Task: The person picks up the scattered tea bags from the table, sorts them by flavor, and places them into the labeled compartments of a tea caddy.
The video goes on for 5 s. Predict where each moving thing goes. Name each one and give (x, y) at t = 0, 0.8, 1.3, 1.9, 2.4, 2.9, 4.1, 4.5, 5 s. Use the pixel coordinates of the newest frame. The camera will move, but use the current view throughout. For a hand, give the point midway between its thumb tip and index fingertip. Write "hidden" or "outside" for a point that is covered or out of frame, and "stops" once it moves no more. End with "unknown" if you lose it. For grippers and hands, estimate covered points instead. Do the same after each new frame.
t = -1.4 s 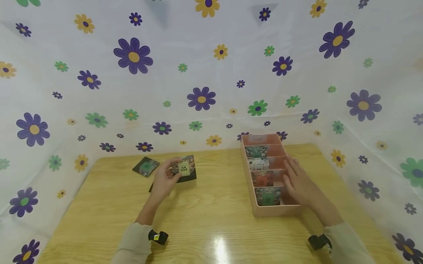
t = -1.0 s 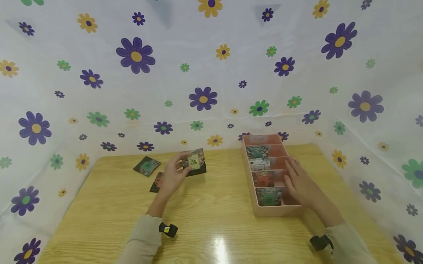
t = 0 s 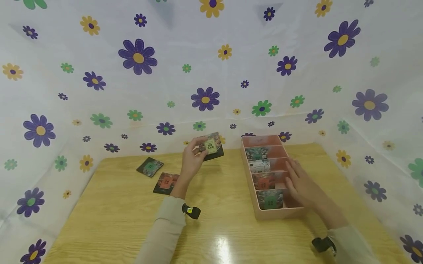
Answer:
tea bag with yellow-green label: (211, 147) (226, 138) (239, 135) (245, 134) (245, 139) (245, 143) stops
left hand: (210, 144) (222, 136) (235, 135) (240, 133) (241, 138) (239, 141) (216, 154) (202, 157) (186, 162)
right hand: (285, 168) (276, 169) stops

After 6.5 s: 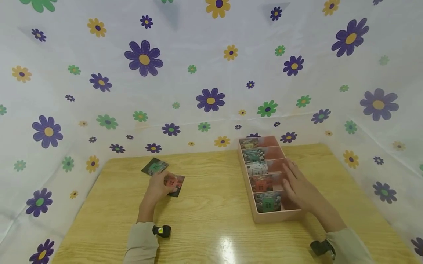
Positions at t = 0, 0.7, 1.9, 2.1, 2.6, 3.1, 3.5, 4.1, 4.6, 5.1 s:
tea bag with red label: (172, 185) (175, 183) (182, 172) (183, 169) (193, 168) (207, 171) (211, 169) (221, 170) (235, 170) (247, 169)
left hand: (177, 182) (176, 180) (183, 168) (184, 165) (193, 164) (206, 167) (210, 165) (220, 166) (235, 166) (245, 164)

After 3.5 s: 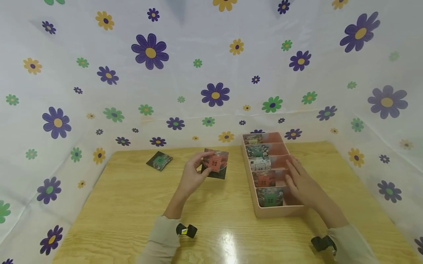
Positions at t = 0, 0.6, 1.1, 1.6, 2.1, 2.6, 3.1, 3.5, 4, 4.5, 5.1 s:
tea bag with red label: (215, 164) (225, 165) (238, 165) (250, 165) (261, 166) (266, 170) (266, 175) (264, 180) stops
left hand: (213, 160) (223, 161) (238, 162) (249, 160) (259, 160) (264, 163) (263, 169) (262, 168) (241, 160) (218, 156) (201, 150)

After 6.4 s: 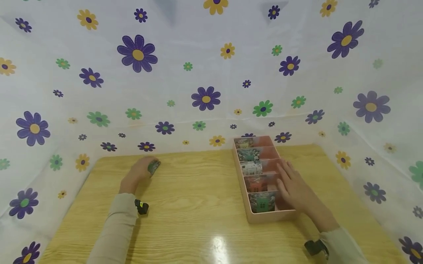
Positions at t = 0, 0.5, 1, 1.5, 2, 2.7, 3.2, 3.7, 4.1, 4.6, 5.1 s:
tea bag with green label: (151, 166) (148, 169) (148, 174) (150, 177) (153, 181) (160, 182) (166, 180) (175, 181) (182, 180) (195, 182) (209, 184)
left hand: (157, 165) (153, 165) (153, 166) (152, 166) (157, 171) (166, 171) (171, 169) (178, 169) (185, 168) (195, 169) (207, 171)

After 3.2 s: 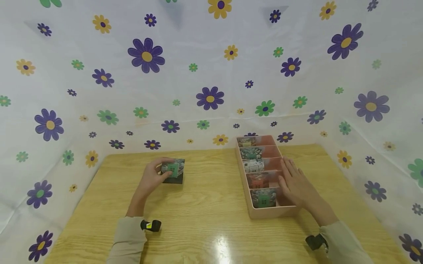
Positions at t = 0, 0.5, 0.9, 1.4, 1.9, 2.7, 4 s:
tea bag with green label: (172, 171) (180, 170) (188, 169) (199, 170) (211, 173) (230, 172) (262, 176)
left hand: (176, 166) (182, 166) (189, 164) (199, 165) (210, 168) (229, 165) (260, 171)

